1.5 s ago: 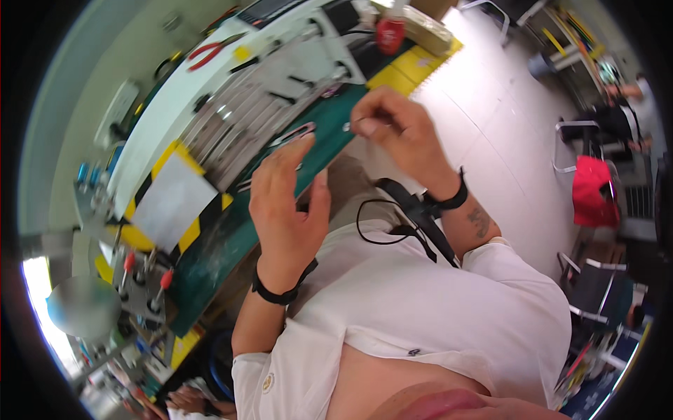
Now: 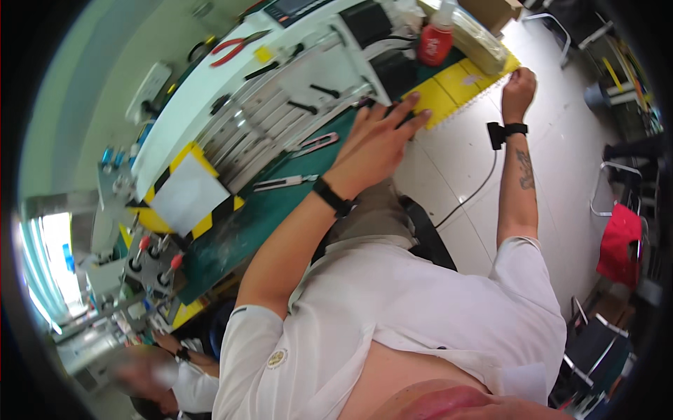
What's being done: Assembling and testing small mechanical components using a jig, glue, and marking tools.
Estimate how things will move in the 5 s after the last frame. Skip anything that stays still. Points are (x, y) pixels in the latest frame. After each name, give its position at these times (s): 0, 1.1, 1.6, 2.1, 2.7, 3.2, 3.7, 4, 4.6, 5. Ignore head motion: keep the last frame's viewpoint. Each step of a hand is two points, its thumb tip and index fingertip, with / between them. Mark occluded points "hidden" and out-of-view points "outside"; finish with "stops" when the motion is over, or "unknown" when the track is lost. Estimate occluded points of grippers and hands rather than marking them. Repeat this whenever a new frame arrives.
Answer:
thin metal wire pin: hidden (305, 199) (316, 146) (326, 125) (285, 195) (176, 268) (172, 254) (172, 254) (172, 254) hidden
left hand: (396, 146)/(425, 114) (309, 178)/(312, 176) (304, 172)/(309, 172) (322, 154)/(324, 131) (287, 263)/(299, 248) (211, 292)/(196, 247) (202, 260)/(206, 242) (183, 257)/(183, 242) (214, 270)/(207, 258) (187, 242)/(181, 235)
right hand: (515, 70)/(515, 70) (328, 180)/(325, 179) (340, 138)/(341, 138) (353, 130)/(357, 127) (309, 191)/(315, 195) (211, 260)/(204, 259) (209, 232)/(201, 229) (221, 241)/(199, 236) (219, 252)/(192, 256) (228, 231)/(194, 233)

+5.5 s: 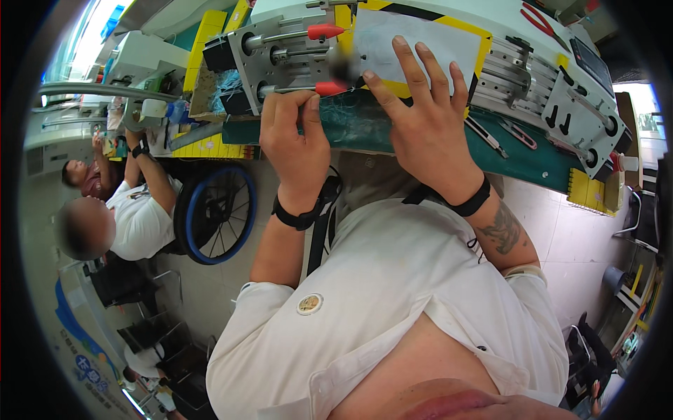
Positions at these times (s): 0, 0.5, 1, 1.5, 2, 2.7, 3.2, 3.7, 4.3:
left hand: (314, 96)/(312, 98) (329, 101)/(333, 105) (485, 159)/(498, 149) (532, 182)/(564, 181) (535, 182)/(566, 181) (532, 187)/(538, 180) (549, 164)/(556, 153) (570, 79)/(570, 74) (541, 88)/(544, 86)
right hand: (407, 114)/(367, 77) (410, 118)/(375, 80) (588, 201)/(594, 188) (604, 213)/(605, 212) (611, 216)/(610, 216) (535, 190)/(537, 189) (535, 187)/(541, 185) (535, 200)/(541, 199) (529, 201)/(535, 200)

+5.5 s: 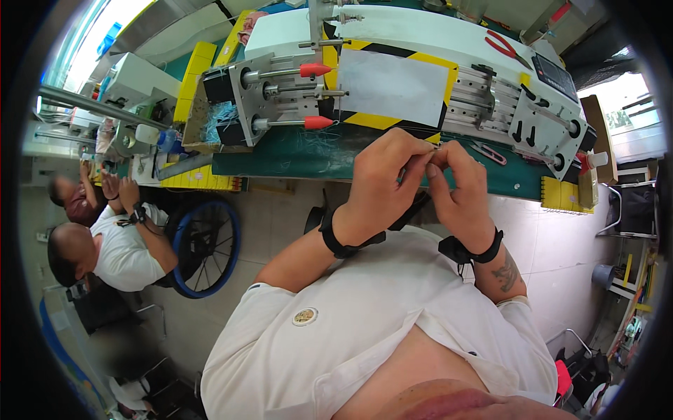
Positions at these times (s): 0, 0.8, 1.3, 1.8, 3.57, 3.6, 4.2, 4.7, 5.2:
thin metal wire pin: (435, 148) (406, 205) (478, 153) (560, 214) (497, 178) (496, 177) (484, 178) (495, 178) (557, 110)
left hand: (422, 154)/(427, 149) (390, 207)/(392, 201) (466, 163)/(469, 159) (508, 199)/(512, 167) (499, 169)/(502, 160) (496, 171)/(497, 165) (484, 172)/(476, 172) (492, 174)/(488, 174) (518, 150)/(520, 144)
right hand: (428, 169)/(434, 164) (372, 168)/(360, 154) (481, 160)/(487, 152) (563, 216)/(564, 212) (496, 183)/(496, 185) (494, 183)/(496, 185) (484, 182)/(487, 184) (503, 179)/(504, 178) (558, 116)/(562, 116)

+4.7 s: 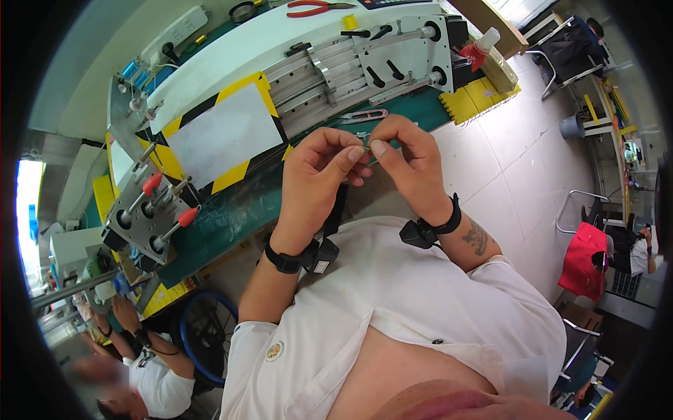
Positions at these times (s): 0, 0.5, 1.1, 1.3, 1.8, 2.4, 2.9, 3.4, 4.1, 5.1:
thin metal wire pin: (368, 148) (401, 25) (428, 71) (416, 82) (408, 95) (229, 183) (175, 140) hidden hidden hidden
left hand: (360, 148)/(358, 149) (370, 105)/(369, 96) (364, 59)/(352, 40) (362, 68)/(352, 51) (354, 83)/(357, 68) (190, 236)/(174, 176) (175, 191)/(182, 155) (158, 174)/(172, 156) (180, 198)/(175, 183) (161, 192)/(160, 196)
right hand: (377, 142)/(378, 140) (406, 31)/(412, 27) (425, 94)/(426, 97) (419, 102)/(421, 105) (411, 114)/(416, 120) (250, 197)/(242, 194) (186, 144)/(179, 133) (219, 172)/(188, 152) (227, 169)/(183, 159) (228, 164)/(179, 152)

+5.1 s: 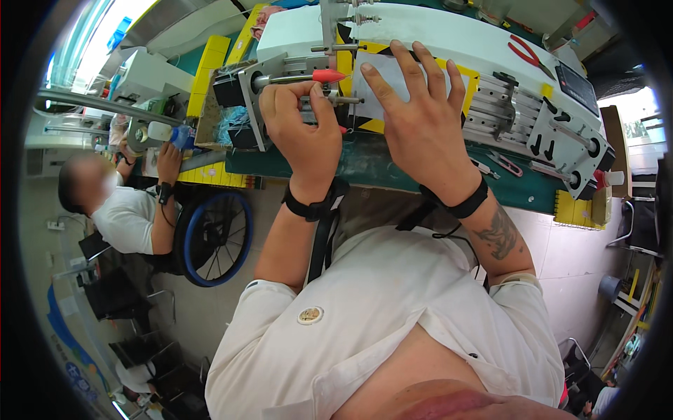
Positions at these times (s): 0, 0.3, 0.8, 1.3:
left hand: (317, 89)/(313, 91) (325, 97)/(321, 99) (353, 154)/(347, 159) (414, 189)/(409, 193)
right hand: (395, 116)/(367, 71) (393, 117)/(369, 71) (443, 156)/(421, 135) (463, 195)/(451, 191)

